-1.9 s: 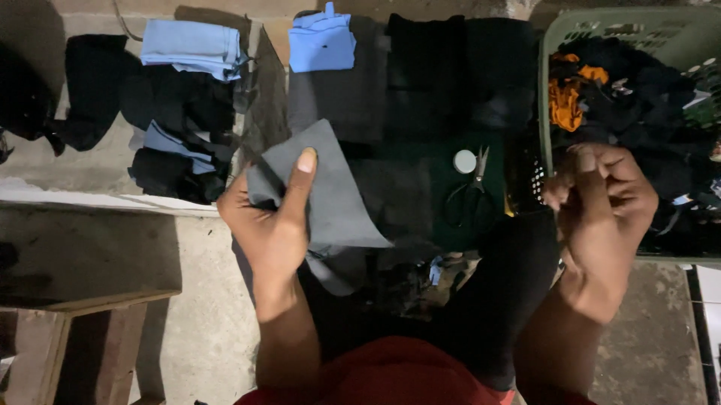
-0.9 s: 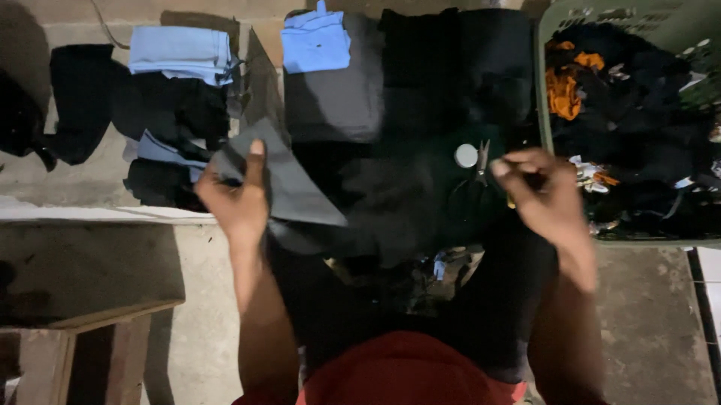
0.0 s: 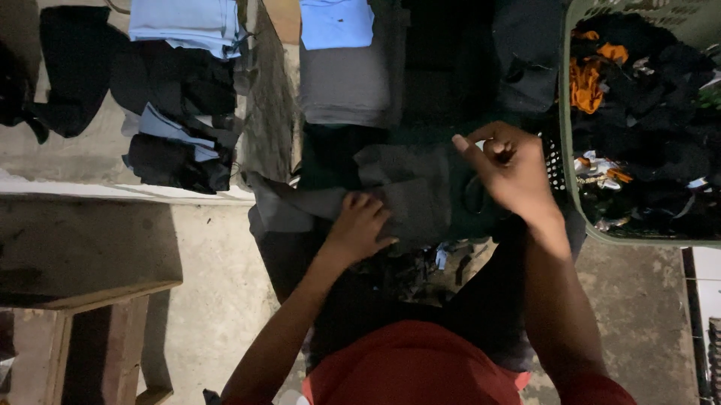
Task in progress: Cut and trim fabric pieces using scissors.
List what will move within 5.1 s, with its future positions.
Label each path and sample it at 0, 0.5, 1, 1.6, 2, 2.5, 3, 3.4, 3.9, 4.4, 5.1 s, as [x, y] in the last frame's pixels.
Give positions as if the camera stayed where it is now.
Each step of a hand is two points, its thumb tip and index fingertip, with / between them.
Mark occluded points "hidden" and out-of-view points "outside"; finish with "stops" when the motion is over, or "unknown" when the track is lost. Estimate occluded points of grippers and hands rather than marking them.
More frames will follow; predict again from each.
grey fabric piece: [315, 207] [312, 205] [318, 217] [318, 222] [325, 227] [328, 232] [339, 236] [340, 236] [332, 234] [392, 234] [371, 242]
black-handled scissors: [478, 194] [478, 194] [478, 194] [478, 194] [478, 194] [478, 194] [478, 194] [478, 194] [478, 194] [478, 194] [495, 174]
left hand: [393, 241]/[387, 215] [387, 227]/[360, 229] [415, 249]/[398, 241] [421, 252]/[393, 247] [431, 246]/[432, 214] [449, 228]/[448, 202] [443, 204]/[448, 192] [444, 199]/[447, 190] [428, 209]/[431, 174] [424, 221]/[425, 177] [391, 205]/[396, 206]
right hand: [457, 143]/[464, 151] [477, 233]/[475, 231] [463, 174]/[459, 186] [480, 98]/[471, 116] [456, 122]/[448, 136] [397, 202]/[381, 205] [347, 334]/[329, 329] outside [562, 152]/[561, 132] [437, 213]/[434, 210] [462, 196]/[490, 200]

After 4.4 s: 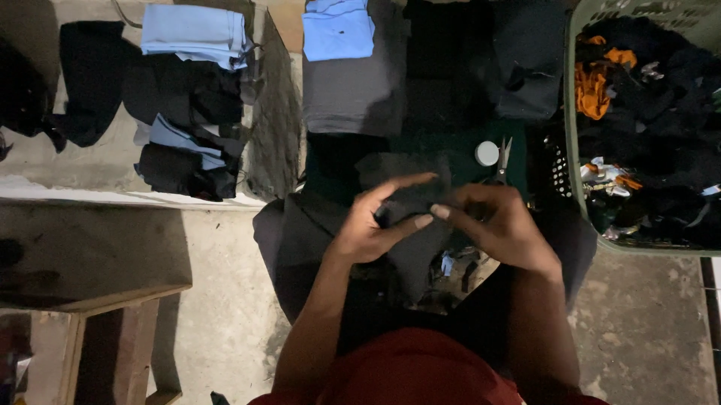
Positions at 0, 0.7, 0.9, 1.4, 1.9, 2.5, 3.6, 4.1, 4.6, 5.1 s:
grey fabric piece: [394, 234] [373, 242] [377, 243] [374, 242] [369, 244] [375, 239] [357, 218] [419, 226] [428, 215] [411, 212]
black-handled scissors: [500, 174] [499, 174] [499, 175] [501, 176] [535, 179] [566, 180] [509, 174] [564, 140] [563, 129] [522, 106]
left hand: [426, 220]/[427, 177] [394, 206]/[398, 206] [394, 206]/[399, 202] [389, 206]/[392, 196] [386, 205]/[388, 195] [378, 209]/[376, 201] [425, 237]/[417, 207] [410, 269]/[407, 264] [419, 256]/[359, 199] [406, 234]/[409, 221]
right hand: [439, 213]/[437, 210] [468, 197]/[496, 201] [475, 202]/[509, 187] [480, 196]/[520, 179] [496, 182]/[509, 191] [531, 186]/[544, 164] [459, 174]/[491, 166] [505, 138]/[541, 135] [490, 168]/[515, 135] [464, 146]/[478, 115]

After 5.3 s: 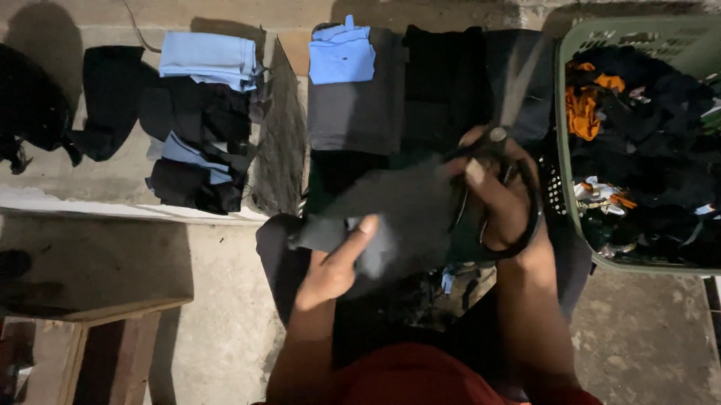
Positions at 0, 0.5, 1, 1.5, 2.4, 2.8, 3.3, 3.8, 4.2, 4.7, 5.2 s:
grey fabric piece: [392, 219] [365, 195] [370, 187] [383, 200] [394, 209] [402, 214] [404, 215] [397, 209] [372, 217] [378, 219] [399, 227]
black-handled scissors: [498, 135] [457, 207] [465, 226] [471, 248] [488, 239] [515, 177] [512, 153] [507, 153] [537, 142] [481, 173] [482, 183]
left hand: [371, 227]/[368, 192] [374, 191]/[357, 151] [380, 187]/[355, 148] [370, 174]/[362, 165] [397, 190]/[385, 168] [413, 205]/[397, 174] [418, 217]/[404, 195] [369, 209]/[372, 220] [328, 204]/[321, 190] [349, 210]/[336, 188] [380, 200]/[378, 180]
right hand: [469, 159]/[461, 141] [407, 250]/[429, 210] [417, 247]/[436, 221] [432, 264]/[443, 242] [442, 251]/[458, 233] [442, 187]/[468, 170] [442, 165]/[479, 141] [458, 175]/[480, 142] [473, 147]/[507, 136] [419, 214]/[449, 176] [428, 212]/[446, 182]

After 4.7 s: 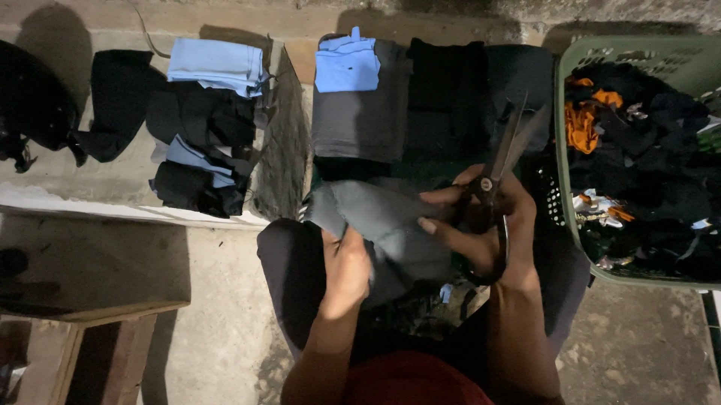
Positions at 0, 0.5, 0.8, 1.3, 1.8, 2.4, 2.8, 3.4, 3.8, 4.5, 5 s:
grey fabric piece: [383, 227] [405, 235] [403, 236] [395, 230] [397, 241] [406, 250] [409, 249] [404, 241] stops
black-handled scissors: [487, 185] [487, 193] [491, 193] [554, 215] [465, 290] [465, 285] [473, 276] [503, 216] [496, 207] [493, 218] [481, 216]
left hand: [354, 217]/[342, 196] [388, 208]/[387, 188] [387, 205]/[396, 211] [388, 198]/[391, 197] [403, 212]/[406, 200] [402, 231]/[414, 218] [403, 233]/[416, 217] [396, 221]/[407, 208] stops
right hand: [425, 223]/[456, 186] [434, 221]/[452, 192] [439, 216]/[451, 194] [602, 263]/[510, 208] [525, 299]/[413, 303] [520, 292]/[418, 283] [530, 275]/[430, 253] [471, 211]/[479, 212] [488, 213]/[491, 227] [480, 226]/[490, 237] [464, 225]/[486, 237]

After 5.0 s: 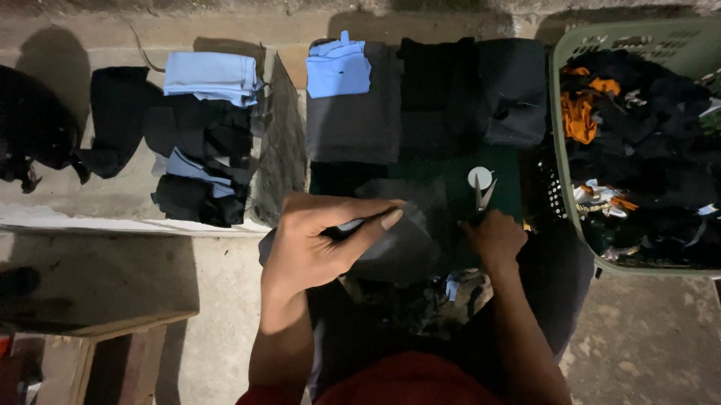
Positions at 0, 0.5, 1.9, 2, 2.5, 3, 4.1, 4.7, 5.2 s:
grey fabric piece: [394, 242] [404, 243] [359, 234] [353, 231] [345, 228] [358, 228] [383, 237] [375, 231] [408, 226]
black-handled scissors: [481, 211] [475, 214] [475, 214] [475, 214] [475, 214] [475, 214] [511, 223] [472, 222] [476, 226]
left hand: [392, 217]/[398, 206] [405, 221]/[414, 207] [358, 209]/[356, 194] [350, 204]/[351, 190] [333, 195]/[329, 182] [351, 190]/[356, 187] [395, 205]/[399, 189] [394, 190]/[398, 181] [379, 133]/[379, 135]
right hand: [465, 222]/[488, 233] [447, 211]/[434, 179] [701, 194]/[687, 209] [698, 202]/[679, 214] [494, 291]/[485, 292] [470, 272]/[473, 277] [481, 235]/[487, 213] [430, 253]/[440, 212] [423, 225]/[447, 222]

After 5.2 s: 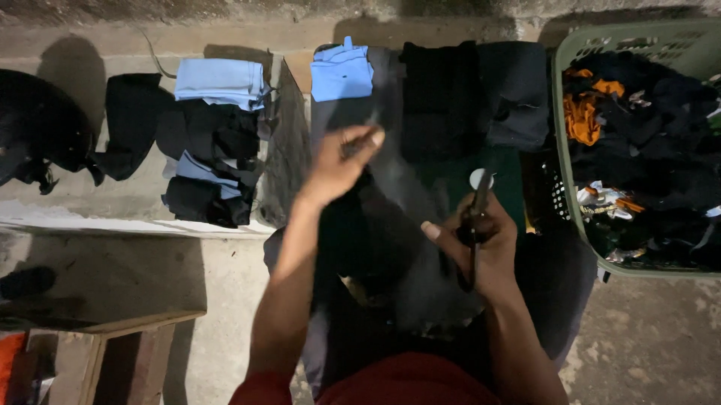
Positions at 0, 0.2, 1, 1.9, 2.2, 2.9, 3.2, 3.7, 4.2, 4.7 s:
grey fabric piece: [411, 225] [421, 252] [409, 279] [430, 267] [408, 230] [386, 202] [356, 182] [323, 174] [349, 192] [386, 222]
black-handled scissors: [473, 219] [461, 223] [485, 212] [502, 225] [486, 232] [490, 243] [499, 248] [498, 289] [525, 254] [542, 242]
left hand: [382, 134]/[382, 136] [400, 188]/[397, 195] [375, 250]/[395, 249] [407, 225]/[407, 225] [408, 247]/[400, 192] [382, 210]/[379, 164] [357, 209]/[348, 177] [348, 199]/[321, 161] [370, 218]/[353, 174] [377, 234]/[380, 240]
right hand: [426, 224]/[449, 221] [425, 217]/[455, 205] [451, 222]/[473, 216] [456, 244]/[471, 230] [452, 247]/[477, 233] [460, 240]/[483, 232] [476, 255]/[493, 244] [484, 293]/[489, 280] [521, 268]/[508, 260] [532, 246]/[532, 242]

